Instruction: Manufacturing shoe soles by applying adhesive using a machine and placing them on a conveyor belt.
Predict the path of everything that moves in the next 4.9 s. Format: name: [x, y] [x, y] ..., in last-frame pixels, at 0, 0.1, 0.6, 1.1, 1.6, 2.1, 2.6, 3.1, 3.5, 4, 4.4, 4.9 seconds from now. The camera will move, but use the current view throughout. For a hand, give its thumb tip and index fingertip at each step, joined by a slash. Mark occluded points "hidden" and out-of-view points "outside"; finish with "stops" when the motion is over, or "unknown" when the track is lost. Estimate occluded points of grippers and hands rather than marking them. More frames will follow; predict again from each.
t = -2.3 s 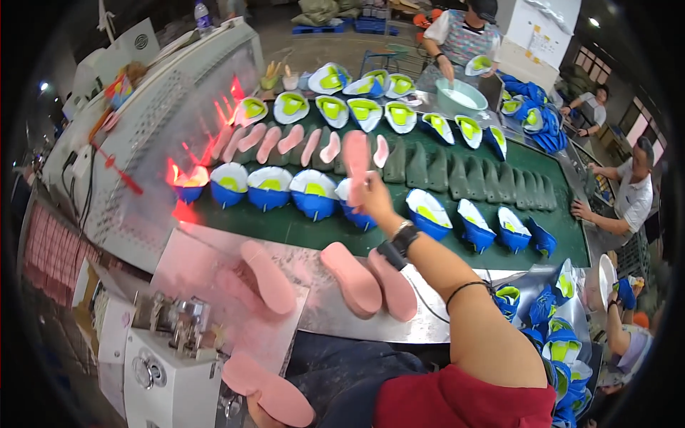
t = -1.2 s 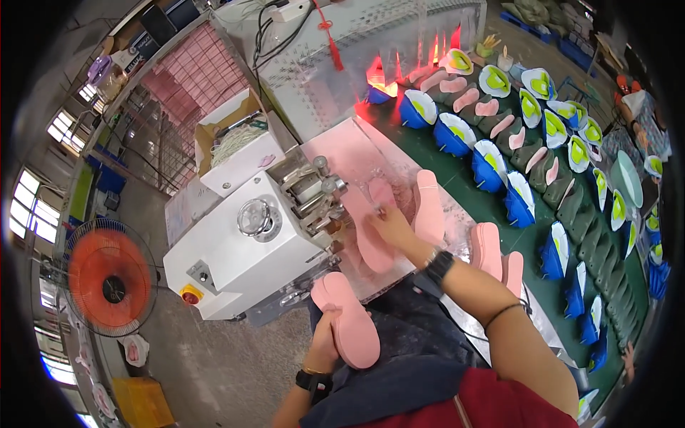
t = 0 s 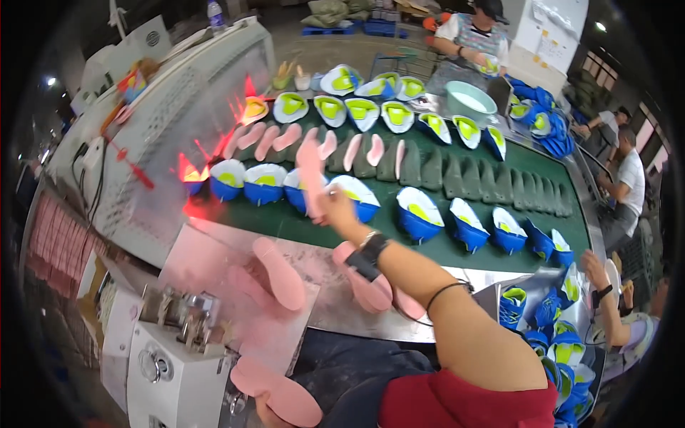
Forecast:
stack of pink insoles: [276, 392] [278, 387] [285, 376] [285, 395] [290, 401] [289, 404] [287, 390] [298, 379] [296, 398] [303, 403] [300, 406] [295, 398]
pink insole: [310, 177] [396, 161] [407, 163] stops
pink insole: hidden hidden hidden [260, 316] [231, 309] [221, 243] [439, 171] [428, 171] stops
pink insole: hidden hidden hidden hidden hidden hidden hidden hidden [274, 323] [245, 323] [215, 277] [401, 173]
left hand: [260, 393]/[272, 383] [261, 388]/[271, 379] [275, 378]/[281, 368] [269, 390]/[280, 374] [275, 397]/[280, 388] [279, 409]/[280, 400] [274, 390]/[285, 380] [288, 384]/[296, 373] [283, 391]/[294, 380] [286, 400]/[295, 389] [286, 408]/[288, 398] [279, 398]/[295, 388]
right hand: [311, 199]/[315, 199] [389, 181]/[394, 176] [328, 225]/[330, 224] [255, 312]/[252, 301] [243, 278]/[240, 260] [217, 269]/[225, 272] [430, 183]/[433, 186] [347, 254]/[350, 252] [269, 319]/[266, 308] [251, 287]/[248, 269] [221, 287]/[234, 286] [393, 196]/[398, 196]

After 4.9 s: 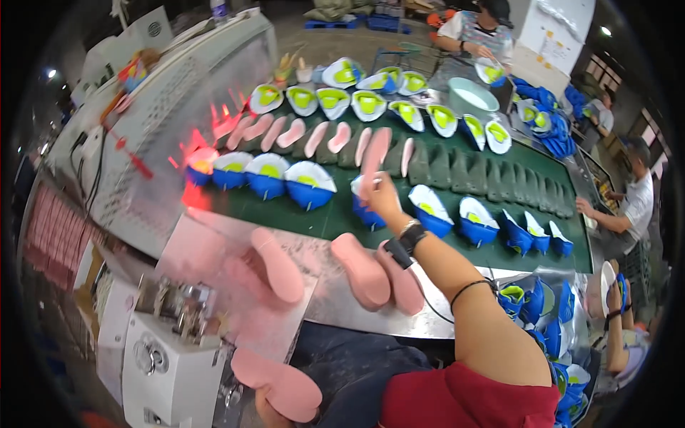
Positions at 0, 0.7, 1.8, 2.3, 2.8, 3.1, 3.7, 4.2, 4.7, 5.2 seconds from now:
stack of pink insoles: [277, 384] [279, 363] [283, 395] [282, 400] [287, 380] [291, 391] [297, 401] [285, 393] [297, 377] [301, 368]
pink insole: [374, 160] [415, 161] stops
pink insole: hidden hidden [235, 319] [259, 319] [264, 317] [266, 317] [235, 308] [255, 193] [448, 166] [431, 161]
left hand: [261, 384]/[277, 374] [279, 367]/[280, 359] [262, 390]/[281, 378] [264, 396]/[277, 383] [273, 374]/[279, 366] [275, 385]/[281, 375] [280, 399]/[283, 388] [280, 396]/[284, 383] [285, 382]/[297, 376] [302, 369]/[297, 359]
right hand: [366, 184]/[372, 183] [284, 322]/[289, 317] [229, 275]/[235, 264] [265, 308]/[268, 293] [273, 313]/[280, 305] [270, 300]/[271, 295] [228, 280]/[235, 282] [268, 219]/[268, 223] [447, 181]/[448, 175] [318, 340]/[322, 335]

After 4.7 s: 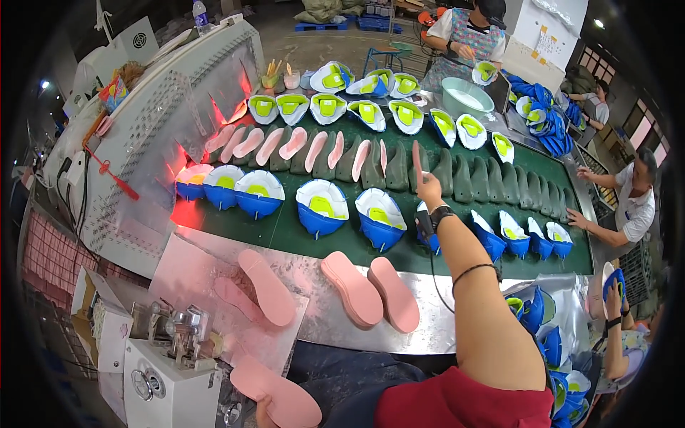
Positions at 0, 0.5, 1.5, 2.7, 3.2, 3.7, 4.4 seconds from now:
stack of pink insoles: [276, 392] [277, 383] [280, 409] [280, 396] [271, 398] [283, 411] [273, 409]
pink insole: [417, 166] [390, 168] stops
pink insole: hidden [278, 367] [208, 317] [412, 167] stops
pink insole: hidden hidden hidden hidden [255, 346] [195, 296] [225, 236]
left hand: [264, 397]/[278, 390] [278, 384]/[274, 374] [259, 405]/[267, 394] [262, 398]/[274, 386] [250, 388]/[273, 378] [268, 406]/[285, 395] [259, 410]/[265, 400]
right hand: [418, 181]/[420, 175] [289, 357]/[294, 351] [218, 296]/[224, 285] [361, 194]/[363, 187] [261, 340]/[255, 328] [230, 300]/[229, 285] [224, 263]/[228, 263]

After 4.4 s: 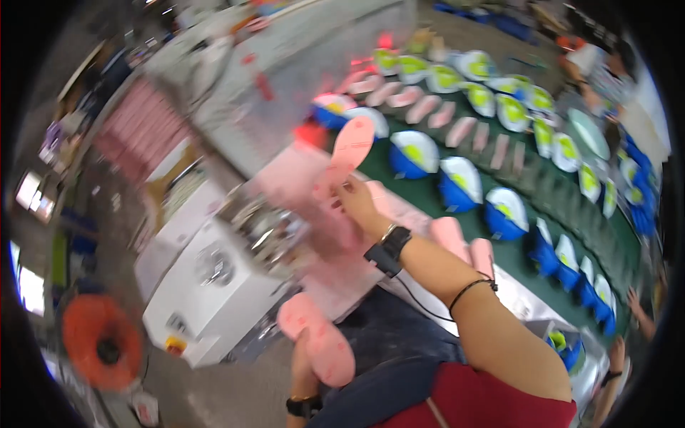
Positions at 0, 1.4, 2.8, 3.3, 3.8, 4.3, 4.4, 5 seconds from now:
stack of pink insoles: [317, 338] [324, 348] [335, 333] [342, 330] [340, 337] [340, 350] [339, 349] [329, 346]
pink insole: [346, 157] [526, 170] stops
pink insole: hidden [333, 254] [538, 180] stops
pink insole: hidden hidden hidden hidden [362, 287] [313, 265] [313, 265] [385, 168]
left hand: [303, 334]/[313, 327] [313, 334]/[331, 327] [324, 327]/[338, 317] [332, 330]/[343, 322] [322, 321]/[348, 317] [332, 338]/[350, 331] [331, 338]/[349, 331] [322, 344]/[322, 332]
right hand: [333, 184]/[335, 186] [335, 243]/[337, 232] [520, 195]/[526, 192] [485, 186]/[487, 186] [363, 276]/[362, 267] [342, 227]/[346, 214] [349, 218]/[354, 204] [359, 190]/[361, 196]

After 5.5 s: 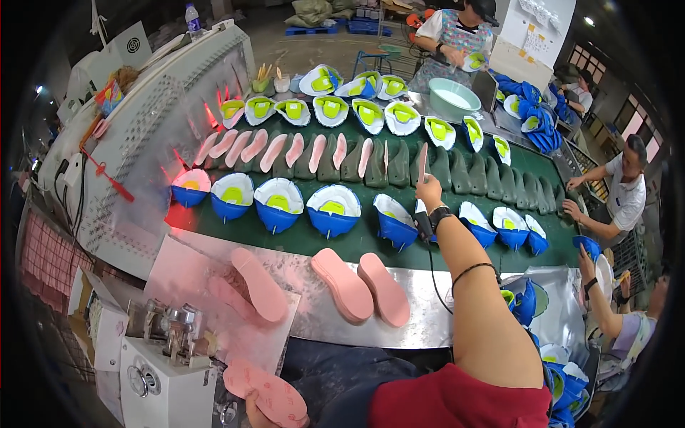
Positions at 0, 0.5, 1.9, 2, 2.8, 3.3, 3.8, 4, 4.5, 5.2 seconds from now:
stack of pink insoles: [267, 393] [272, 379] [273, 408] [274, 407] [281, 395] [281, 396] [284, 409] [283, 408] [282, 408] [290, 389]
pink insole: [422, 166] [393, 167] stops
pink insole: hidden hidden [204, 243] [213, 235] [415, 166] stops
pink insole: hidden hidden hidden hidden hidden [265, 344] [230, 336] [228, 320] [228, 241] [440, 168]
left hand: [250, 392]/[266, 383] [272, 384]/[274, 379] [256, 406]/[261, 397] [257, 405]/[262, 396] [270, 394]/[280, 384] [260, 389]/[280, 377] [266, 403]/[282, 391] [263, 401]/[277, 390] [265, 406]/[272, 394] [276, 392]/[290, 384]
right hand: [416, 184]/[419, 178] [286, 324]/[289, 319] [212, 266]/[217, 268] [221, 259]/[225, 261] [357, 206]/[357, 203] [269, 342]/[263, 330] [234, 299]/[237, 289] [229, 299]/[234, 288] [234, 265]/[239, 268] [421, 188]/[426, 179]

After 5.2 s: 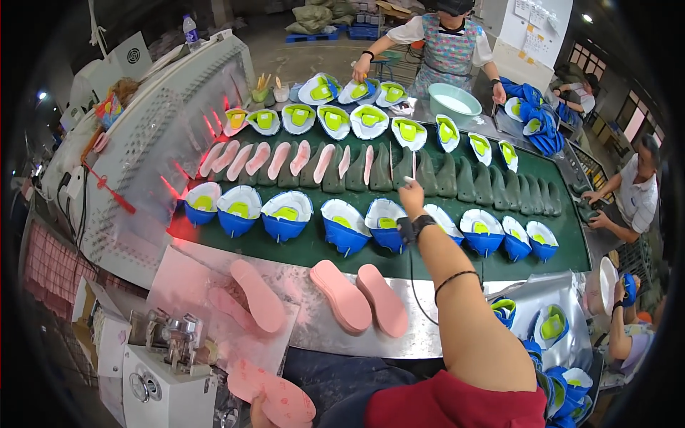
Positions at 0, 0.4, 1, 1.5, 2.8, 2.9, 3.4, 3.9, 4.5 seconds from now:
stack of pink insoles: [272, 393] [271, 394] [280, 420] [273, 419] [272, 397] [271, 394] [288, 416] [273, 416] [275, 407]
pink insole: [414, 166] [402, 175] stops
pink insole: hidden [270, 374] [195, 316] [183, 299] [424, 168] stops
pink insole: hidden hidden hidden hidden [275, 375] [267, 361] [213, 314] [209, 314] [384, 185]
left hand: [258, 396]/[273, 388] [270, 388]/[271, 380] [259, 414]/[280, 401] [253, 415]/[262, 405] [272, 385]/[273, 372] [261, 386]/[273, 378] [271, 409]/[291, 397] [256, 410]/[269, 400] [258, 402]/[271, 391]
right hand: [397, 188]/[402, 178] [278, 362]/[276, 356] [217, 318]/[218, 304] [201, 309]/[211, 306] [281, 377]/[281, 369] [274, 373]/[276, 371] [219, 312]/[220, 299] [215, 313]/[224, 307] [377, 205]/[383, 202]

